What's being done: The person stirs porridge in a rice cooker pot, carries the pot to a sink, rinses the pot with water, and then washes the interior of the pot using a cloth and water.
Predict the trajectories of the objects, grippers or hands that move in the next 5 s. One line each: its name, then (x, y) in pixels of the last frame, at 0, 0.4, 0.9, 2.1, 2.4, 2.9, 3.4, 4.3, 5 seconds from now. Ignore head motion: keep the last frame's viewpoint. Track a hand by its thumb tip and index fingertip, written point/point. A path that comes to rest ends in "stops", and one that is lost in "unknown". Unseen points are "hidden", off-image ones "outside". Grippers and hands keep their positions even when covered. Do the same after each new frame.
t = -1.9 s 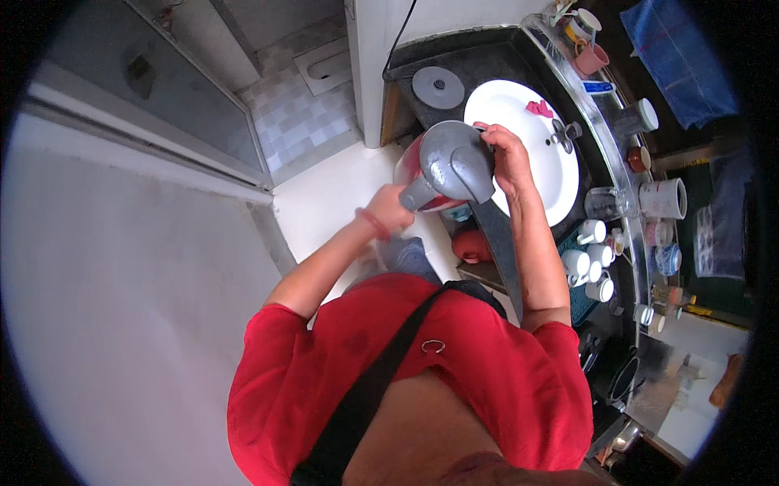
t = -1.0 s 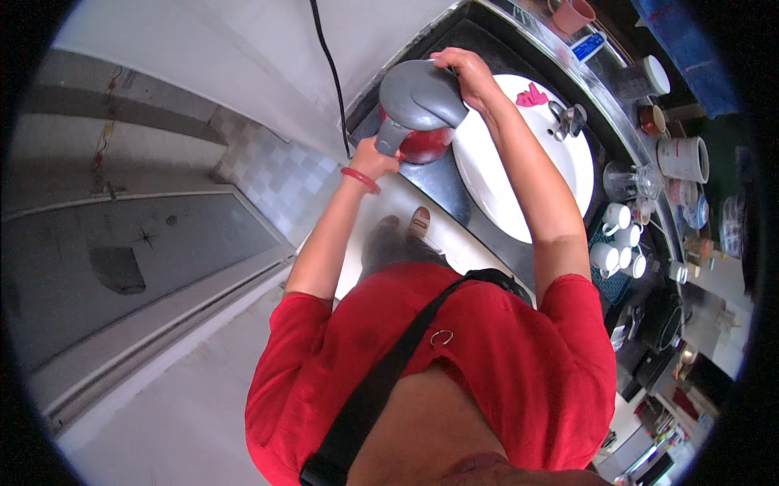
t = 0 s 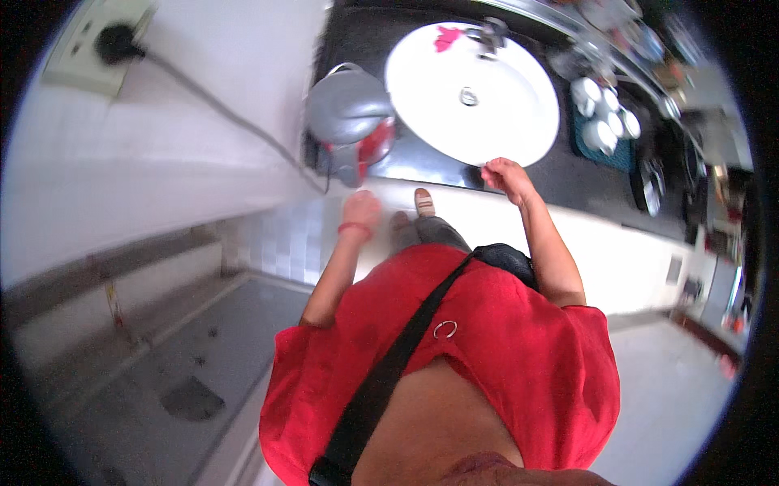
left hand: (369, 197)/(366, 195) (401, 200)/(400, 198) (571, 160)/(574, 151) (717, 292)/(714, 291) (728, 292)/(725, 288) (742, 272)/(740, 272) (739, 280)/(736, 279) (742, 265)/(740, 264) (735, 225)/(734, 224)
right hand: (488, 165)/(487, 168) (545, 273)/(544, 278) (567, 301)/(566, 301) (675, 294)/(673, 291) (690, 298)/(688, 296) (706, 294)/(705, 293) (709, 305)/(708, 307) (723, 288)/(721, 287) (729, 233)/(728, 233)

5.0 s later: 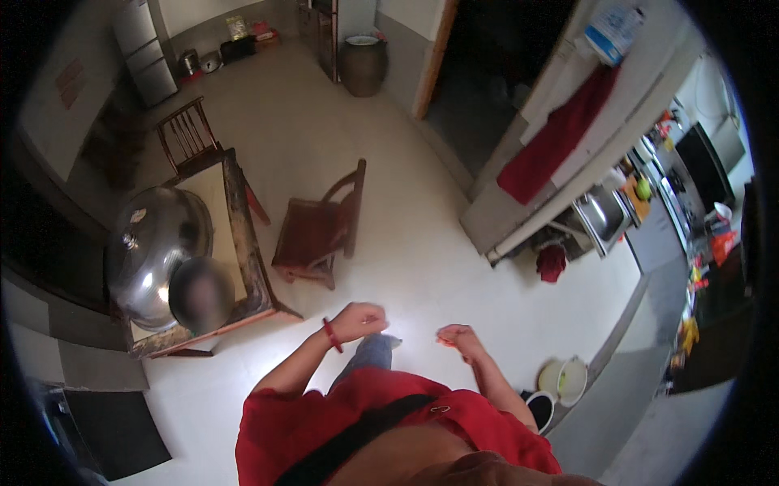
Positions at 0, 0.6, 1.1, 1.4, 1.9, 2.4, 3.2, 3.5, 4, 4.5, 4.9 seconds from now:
left hand: (386, 326)/(381, 326) (417, 139)/(414, 140) (332, 171)/(329, 176) (316, 189)/(314, 190) (289, 111)/(288, 114) (278, 122)/(278, 123) (280, 33)/(282, 34) (286, 29)/(290, 31) (296, 29)/(301, 30) (280, 48)/(281, 50) (285, 55)/(288, 56)
right hand: (443, 333)/(439, 336) (473, 245)/(476, 249) (445, 152)/(448, 154) (389, 112)/(390, 115) (362, 65)/(363, 66) (342, 8)/(347, 7) (315, 17)/(315, 18) (312, 22)/(312, 23) (312, 23)/(312, 25) (340, 26)/(339, 27) (348, 40)/(349, 40)

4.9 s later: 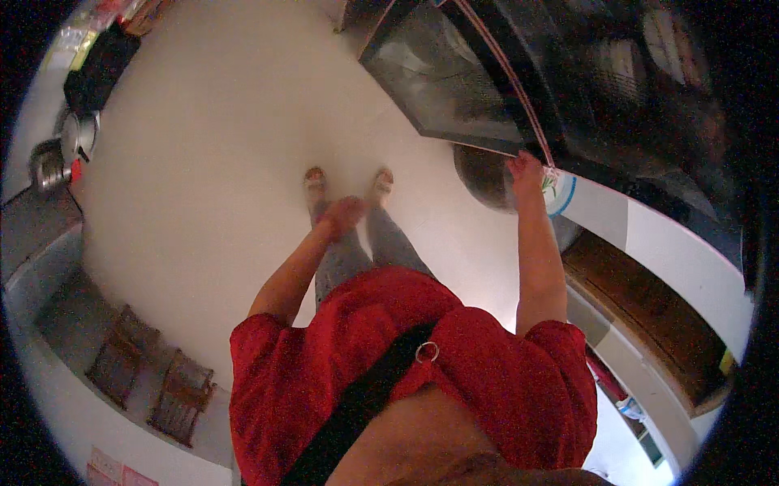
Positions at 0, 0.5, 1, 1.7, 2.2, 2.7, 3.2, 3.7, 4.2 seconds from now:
lower glass cabinet door: (448, 85) (430, 94) (364, 105) (287, 87) (295, 82) (310, 75) (382, 61) (410, 59) hidden
stainless steel bowl: hidden hidden hidden (424, 34) (424, 31) (432, 132) (489, 257) (462, 316) (569, 290)
left hand: (355, 219)/(360, 212) (394, 183)/(397, 179) (300, 185)/(300, 169) (232, 127)/(220, 119) (240, 134)/(227, 127) (275, 195)/(273, 181) (403, 141)/(397, 135) (484, 88)/(477, 82) (470, 151)/(471, 141)
right hand: (517, 153)/(516, 151) (486, 189)/(485, 185) (421, 183)/(422, 183) (422, 59)/(422, 52) (427, 55)/(426, 52) (425, 174)/(422, 162) (454, 280)/(460, 274) (445, 327)/(449, 321) (561, 296)/(567, 296)

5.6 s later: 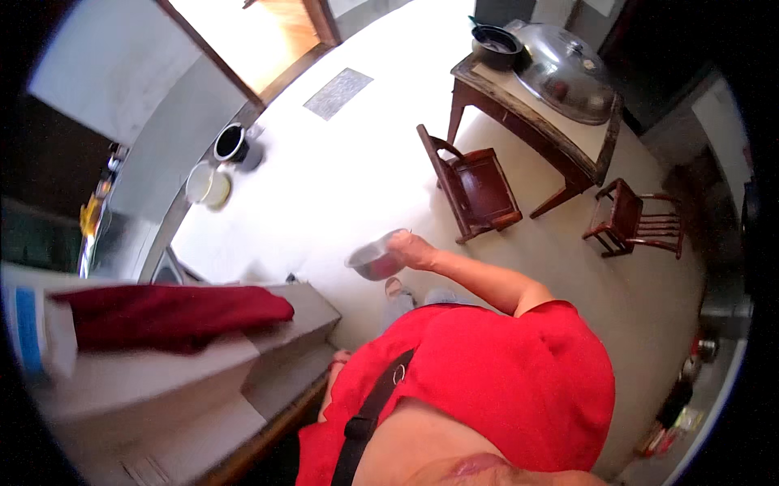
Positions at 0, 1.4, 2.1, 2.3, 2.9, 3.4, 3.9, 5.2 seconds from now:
stainless steel bowl: (379, 256) (445, 95) (404, 96) (369, 94) (250, 126) (196, 163) (151, 205) (126, 353)
black rice cooker pot: (497, 47) (497, 47) (507, 58) (494, 63) (359, 112) (212, 169) (140, 229) (122, 314)
green-handled ladle: (476, 23) (476, 23) (489, 38) (484, 38) (375, 83) (210, 157) (136, 236) (127, 321)
left hand: (352, 354)/(349, 352) (436, 50)/(439, 60) (495, 64)/(499, 71) (482, 65)/(483, 73) (373, 95)/(375, 108) (236, 152)/(241, 162) (160, 220)/(164, 225) (135, 298)/(140, 302)
right hand: (391, 252)/(391, 250) (443, 90)/(448, 93) (388, 83)/(390, 86) (356, 81)/(358, 85) (242, 112)/(240, 115) (188, 150)/(187, 152) (149, 192)/(146, 194) (119, 333)/(120, 341)

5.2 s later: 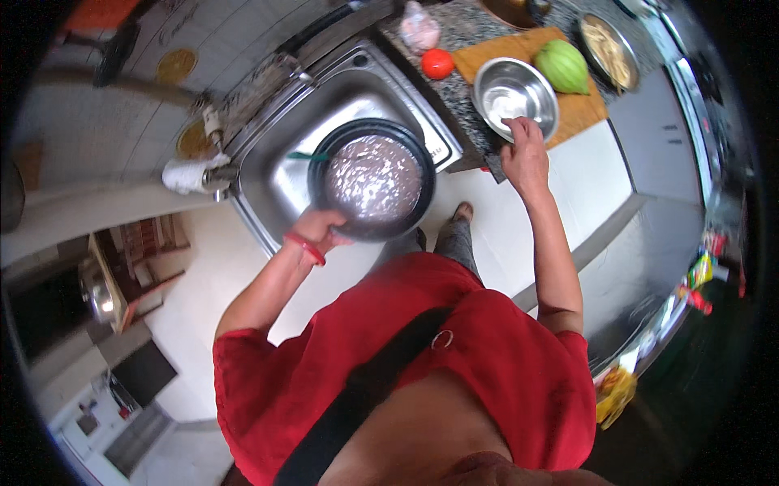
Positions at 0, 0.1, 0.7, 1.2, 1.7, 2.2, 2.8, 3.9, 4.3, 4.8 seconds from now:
black rice cooker pot: (371, 180) (378, 171) (367, 167) (328, 177) (309, 200) (323, 187) (442, 99) (521, 80) (538, 69) (541, 73)
green-handled ladle: (316, 158) (324, 145) (377, 128) (350, 159) (375, 126) (368, 136) stops
left hand: (343, 215)/(350, 204) (351, 205)/(356, 194) (348, 207)/(351, 197) (323, 218)/(328, 209) (303, 238)/(306, 230) (309, 224)/(313, 215) (395, 97)/(368, 117) (574, 81)/(562, 61) (586, 88)/(576, 65) (588, 94)/(580, 68)
right hand: (510, 144)/(505, 121) (453, 128)/(451, 108) (400, 143)/(393, 138) (393, 174)/(385, 163) (401, 124)/(402, 124) (373, 178)/(384, 172) (452, 150)/(452, 149) (478, 122)/(482, 128) (477, 114)/(482, 122) (476, 111)/(482, 123)

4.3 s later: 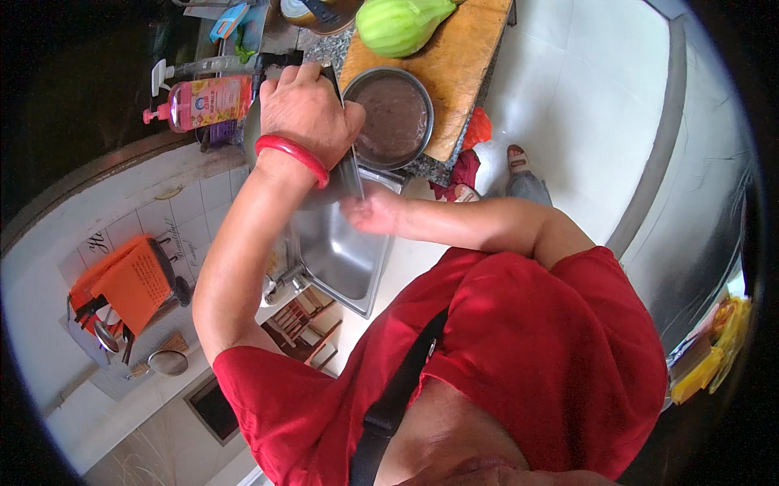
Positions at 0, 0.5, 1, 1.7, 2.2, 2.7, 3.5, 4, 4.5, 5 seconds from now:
stainless steel bowl: (388, 118) (388, 118) (388, 118) (388, 118) (388, 118) (388, 118) (389, 116) (369, 178) (378, 332) (354, 384)
black rice cooker pot: (310, 140) (312, 143) (328, 134) (324, 187) (335, 254) (351, 241) (338, 251) stops
left hand: (345, 102)/(323, 89) (350, 107)/(328, 86) (311, 105)/(303, 88) (289, 228)/(279, 213) (345, 274)/(340, 276) (360, 264)/(358, 267) (375, 149)/(381, 145) (381, 210)/(367, 193) (399, 341)/(394, 335) (374, 389)/(369, 385)
right hand: (345, 184)/(350, 189) (340, 185)/(349, 192) (352, 178)/(351, 181) (374, 193)/(378, 196) (354, 249)/(362, 243) (437, 196)/(437, 192) (434, 69)/(436, 71) (386, 120)/(387, 117) (366, 298)/(365, 296) (340, 363)/(340, 362)

